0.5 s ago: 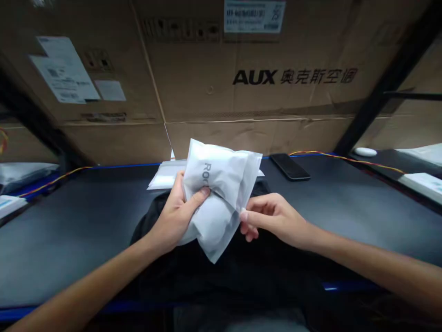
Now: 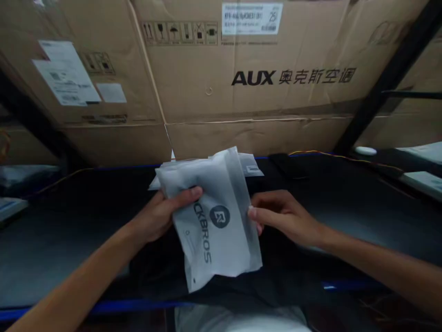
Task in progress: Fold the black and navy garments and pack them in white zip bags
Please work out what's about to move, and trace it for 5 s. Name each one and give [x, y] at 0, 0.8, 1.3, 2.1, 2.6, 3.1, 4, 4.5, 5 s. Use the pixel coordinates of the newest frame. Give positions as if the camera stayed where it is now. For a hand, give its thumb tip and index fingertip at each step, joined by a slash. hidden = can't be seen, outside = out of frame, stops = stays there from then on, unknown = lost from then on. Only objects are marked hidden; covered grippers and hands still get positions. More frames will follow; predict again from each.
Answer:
white Rockbros zip bag: [211, 219] [205, 203] [225, 216] [179, 170] [182, 174] stops
black garment: hidden hidden hidden [280, 158] [254, 194] [249, 181] [226, 220] [231, 219] [217, 221]
left hand: [204, 191]/[204, 191] [188, 175]/[189, 177] [205, 201]/[215, 200] [158, 168]/[149, 160] [169, 176]/[166, 166] [201, 184]/[215, 184] [200, 208]/[197, 195] [214, 227]/[225, 205] [174, 199]/[177, 206]
right hand: [245, 214]/[255, 228] [252, 205]/[247, 205] [248, 224]/[240, 207] [278, 159]/[282, 155] [255, 182]/[253, 181] [260, 200]/[251, 164] [264, 210]/[275, 215] [287, 200]/[257, 204] [268, 224]/[250, 211]

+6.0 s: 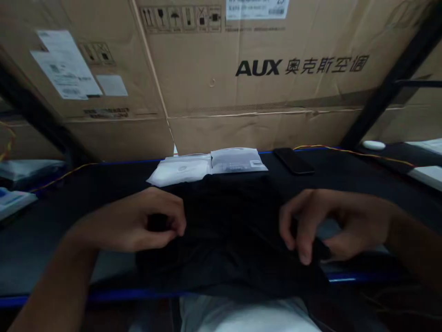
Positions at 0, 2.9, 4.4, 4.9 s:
black garment: [231, 235] [219, 236] [227, 242] [227, 242]
left hand: [176, 234]/[181, 240] [173, 184]/[168, 186] [227, 230]/[222, 188] [226, 222]/[226, 189]

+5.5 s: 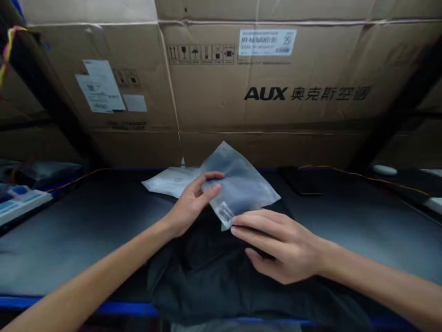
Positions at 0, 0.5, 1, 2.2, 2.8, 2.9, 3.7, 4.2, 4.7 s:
frosted zip bag with barcode sticker: [236, 184] [244, 215] [258, 230] [180, 182] [192, 176] stops
navy garment: hidden hidden hidden [257, 221] [253, 212] [256, 206] [250, 226] [250, 244] [225, 209]
left hand: [223, 186]/[224, 176] [230, 213]/[233, 188] [233, 224]/[240, 198] [169, 196]/[171, 175] [189, 186]/[189, 170] [193, 187]/[195, 177] [231, 202]/[234, 209] [234, 259]/[247, 211] [206, 187]/[210, 180]
right hand: [255, 246]/[234, 232] [257, 213]/[255, 211] [259, 220]/[264, 217] [260, 214]/[251, 199] [261, 232]/[249, 213] [261, 205]/[252, 199] [259, 229]/[247, 189] [245, 262]/[237, 195] [269, 259]/[237, 204]

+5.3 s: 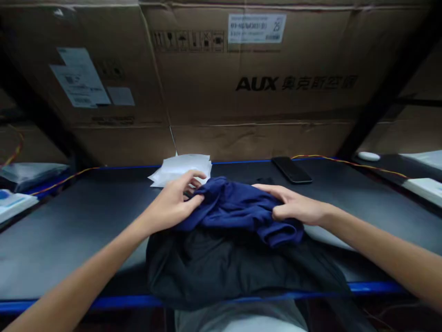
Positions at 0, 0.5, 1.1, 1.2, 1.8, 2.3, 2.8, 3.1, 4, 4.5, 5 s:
navy garment: [235, 208] [228, 238] [229, 235] [229, 240] [235, 227] [235, 227] [236, 229] [235, 226] [236, 235] [235, 233] [235, 228]
left hand: [207, 198]/[207, 178] [194, 191]/[192, 187] [177, 204]/[187, 194] [195, 208]/[206, 196] [212, 193]/[210, 180] [213, 200]/[213, 196] [194, 252]/[194, 237] [185, 262]/[188, 256] [160, 302]/[197, 258] [190, 194]/[187, 189] [184, 191]/[186, 189]
right hand: [273, 219]/[240, 195] [276, 222]/[250, 201] [296, 242]/[264, 216] [300, 236]/[270, 213] [268, 178]/[268, 176] [266, 183]/[263, 179] [306, 261]/[264, 218] [313, 236]/[279, 226] [341, 257]/[341, 272] [274, 187]/[269, 178] [268, 178]/[269, 175]

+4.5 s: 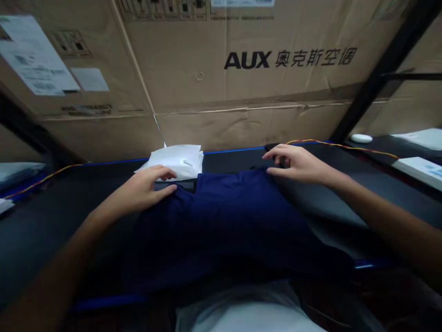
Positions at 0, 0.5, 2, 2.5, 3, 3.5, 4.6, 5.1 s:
black garment: [222, 275] [222, 275] hidden hidden [234, 274] [232, 238] stops
navy garment: [228, 223] [228, 218] [230, 236] [223, 234] [231, 224] [233, 208] [237, 215] [236, 214]
left hand: [178, 187]/[176, 181] [172, 184]/[175, 182] [190, 285]/[221, 210] [190, 284]/[219, 203] [202, 261]/[221, 199] [213, 190]/[215, 173] [201, 197]/[214, 200] [190, 263]/[185, 247]
right hand: [266, 174]/[262, 165] [261, 165]/[262, 162] [316, 272]/[297, 252] [264, 295]/[219, 225] [254, 214]/[239, 183] [251, 171]/[245, 155] [275, 190]/[268, 186] [333, 232]/[322, 223]

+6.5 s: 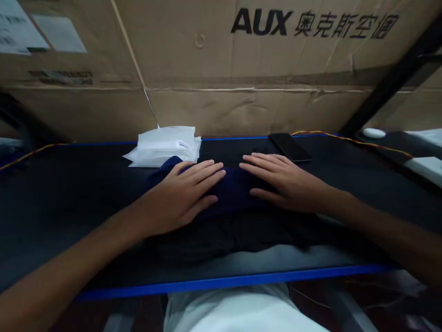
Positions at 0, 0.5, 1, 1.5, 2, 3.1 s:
navy garment: [231, 189] [217, 193] [215, 192] [229, 192] [225, 193] [240, 189]
left hand: [215, 197]/[226, 174] [174, 168]/[170, 155] [168, 173]/[169, 167] [216, 204]/[220, 177] [188, 171]/[185, 161] [233, 235]/[252, 199]

